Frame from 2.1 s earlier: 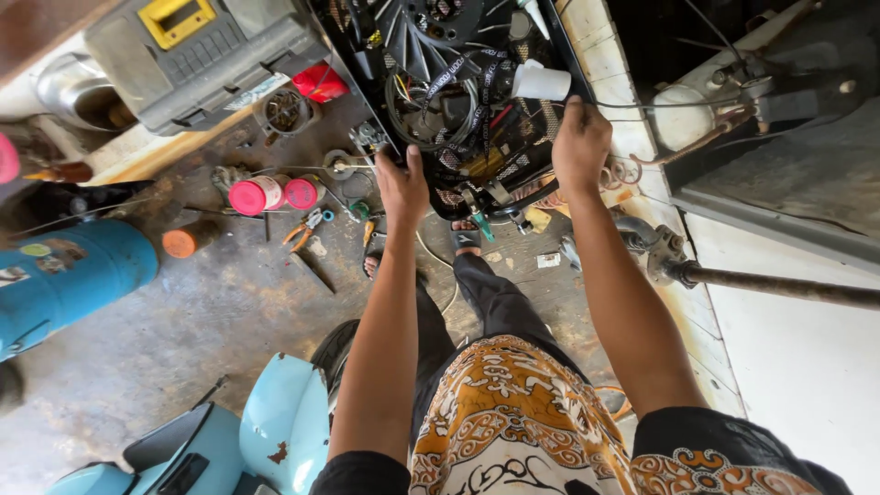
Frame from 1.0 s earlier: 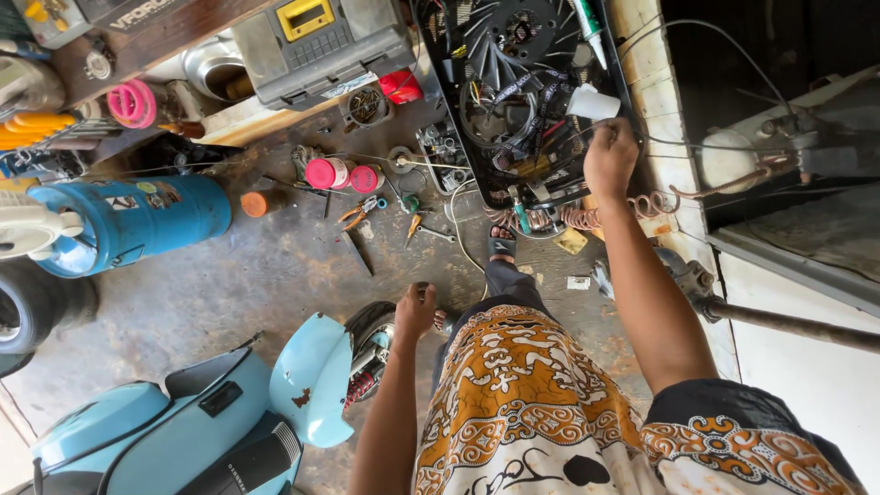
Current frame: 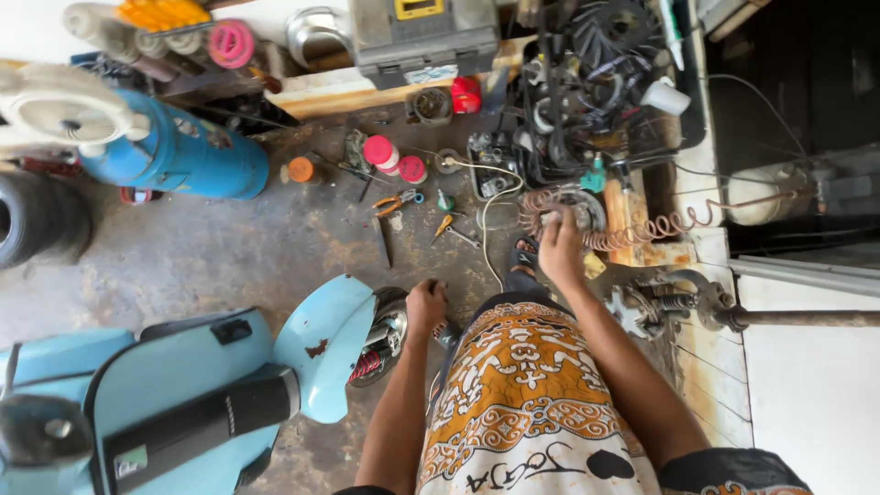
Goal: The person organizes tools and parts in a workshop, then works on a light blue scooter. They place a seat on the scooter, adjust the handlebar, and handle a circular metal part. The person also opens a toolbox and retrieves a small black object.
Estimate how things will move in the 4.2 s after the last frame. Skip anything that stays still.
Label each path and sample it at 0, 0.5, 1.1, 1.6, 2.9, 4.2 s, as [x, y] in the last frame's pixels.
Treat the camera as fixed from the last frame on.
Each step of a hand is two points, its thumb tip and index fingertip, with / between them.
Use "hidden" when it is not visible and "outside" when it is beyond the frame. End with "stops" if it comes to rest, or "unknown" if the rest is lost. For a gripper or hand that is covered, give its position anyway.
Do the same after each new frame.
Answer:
left hand: [445, 287]/[442, 287] [378, 401]/[400, 391] outside/[391, 463] outside outside outside
right hand: [553, 219]/[546, 212] outside/[350, 482] [399, 440]/[390, 421] outside outside outside

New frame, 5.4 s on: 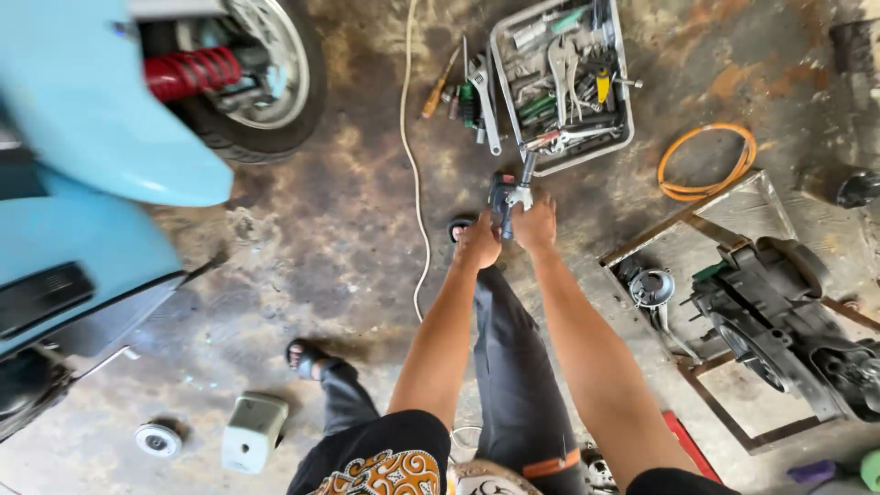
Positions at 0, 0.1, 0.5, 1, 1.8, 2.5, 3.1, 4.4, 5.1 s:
cordless impact wrench: [505, 199] [505, 195] [519, 219] stops
left hand: [496, 230]/[490, 219] [481, 242]/[477, 226] [397, 370]/[394, 350] outside/[156, 481] outside outside outside outside outside
right hand: [518, 204]/[539, 194] [506, 213]/[517, 209] [382, 375]/[390, 354] outside/[157, 493] outside outside outside outside outside

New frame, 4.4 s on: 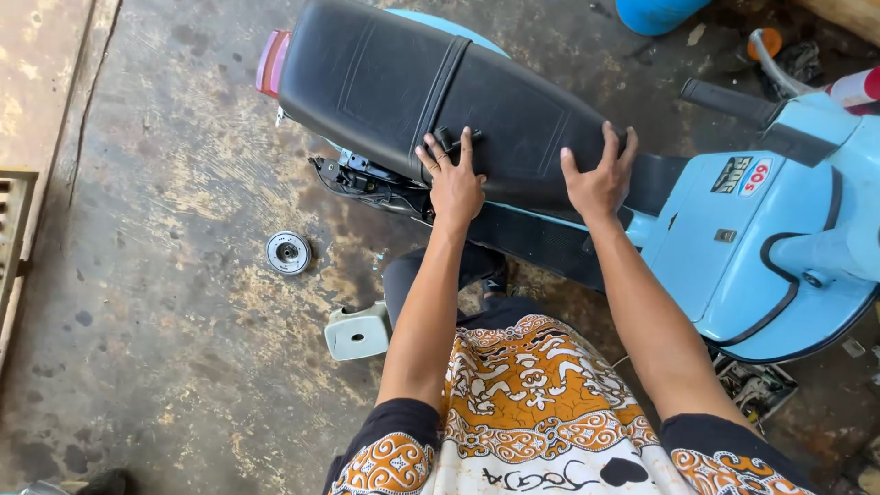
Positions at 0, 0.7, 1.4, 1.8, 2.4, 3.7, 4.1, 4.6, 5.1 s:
light blue scooter: [633, 193] [633, 193] [633, 193] [633, 193] [633, 193] [633, 193] [633, 193] [633, 193] [568, 204]
small black elbow-shaped part: [452, 139] [452, 139] [452, 139] [452, 139] [452, 139] [452, 139] [452, 139] [571, 179] outside
left hand: [483, 181]/[462, 128] [478, 178]/[456, 123] [472, 179]/[446, 131] [468, 182]/[445, 132] [466, 181]/[445, 132] [466, 180]/[445, 132] [465, 177]/[446, 136] [578, 194]/[582, 174] outside
right hand: [567, 153]/[606, 124] [560, 151]/[604, 125] [527, 172]/[561, 144] [522, 180]/[557, 150] [519, 179]/[555, 150] [519, 177]/[556, 147] [518, 182]/[554, 150] [694, 271]/[731, 260] outside

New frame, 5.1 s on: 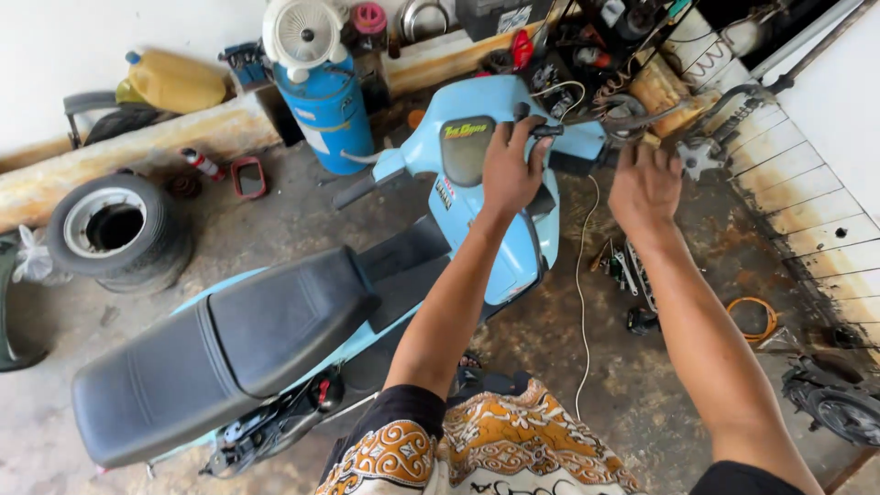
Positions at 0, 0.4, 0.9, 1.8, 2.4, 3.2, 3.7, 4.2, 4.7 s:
light blue scooter: [385, 282] [412, 268] [404, 268] [400, 266] [381, 311] [374, 323] [370, 319] stops
small black elbow-shaped part: [533, 124] [556, 103] [546, 97] [570, 121] [475, 237] [481, 242] [491, 244] stops
left hand: [551, 141]/[543, 119] [574, 117]/[567, 96] [564, 112]/[554, 91] [582, 140]/[577, 118] [491, 251]/[480, 235] [514, 264]/[483, 247] [523, 271]/[489, 246] stops
right hand: [623, 170]/[631, 150] [616, 148]/[623, 147] [615, 155]/[617, 135] [604, 208]/[627, 202] [496, 296]/[489, 310] [494, 314]/[486, 324] [489, 320]/[491, 329] [497, 322]/[489, 325] [489, 321]/[491, 331]

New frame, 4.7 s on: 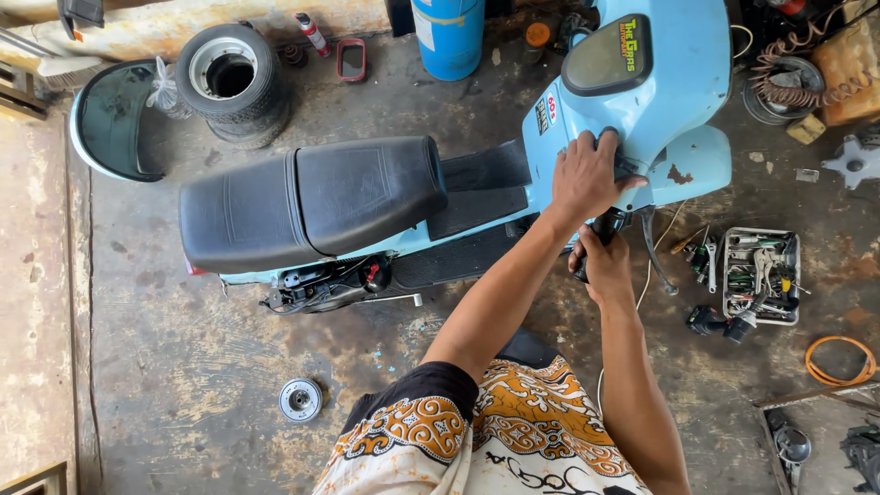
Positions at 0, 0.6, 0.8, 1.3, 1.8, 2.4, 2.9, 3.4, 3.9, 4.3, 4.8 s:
small black elbow-shaped part: [617, 147] [619, 150] [620, 152] [603, 154] [628, 154] [629, 154] [631, 153] [632, 154] [627, 157] [566, 113] [560, 103]
left hand: [643, 181]/[613, 149] [646, 182]/[613, 152] [649, 182]/[616, 153] [627, 171]/[598, 146] [651, 174]/[618, 147] [651, 176]/[617, 144] [651, 173]/[616, 143] [652, 174]/[617, 144] [653, 181]/[617, 146] [594, 120]/[563, 111] [582, 98]/[554, 100]
right hand: [586, 227]/[585, 238] [591, 228]/[587, 237] [590, 231]/[587, 238] [605, 228]/[605, 239] [608, 231]/[598, 228] [604, 234]/[592, 232] [605, 230]/[593, 231] [613, 232]/[594, 226] [617, 228]/[601, 237] [613, 229]/[606, 228] [619, 230]/[610, 229]

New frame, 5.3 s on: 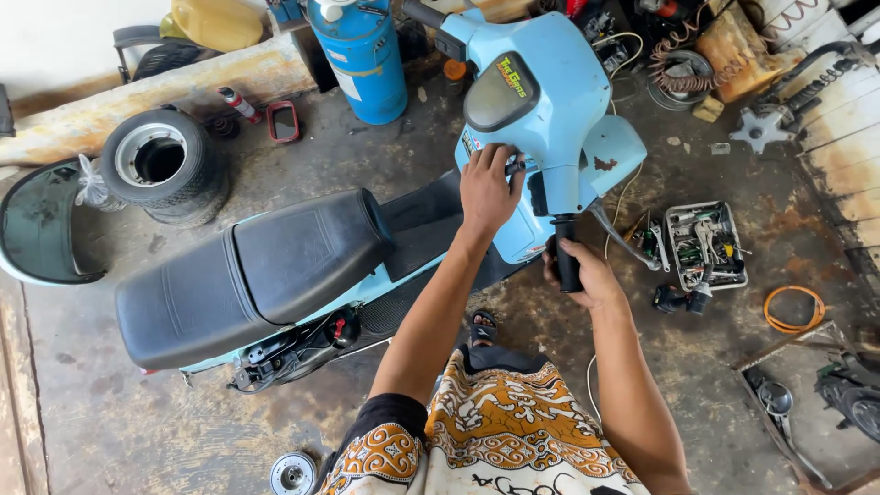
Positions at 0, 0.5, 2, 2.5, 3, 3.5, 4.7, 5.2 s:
light blue scooter: [406, 241] [411, 236] [420, 227] stops
small black elbow-shaped part: [510, 162] [514, 176] [525, 195] stops
left hand: [522, 165]/[514, 154] [541, 172]/[522, 178] [550, 191]/[536, 204] [552, 191]/[534, 214] stops

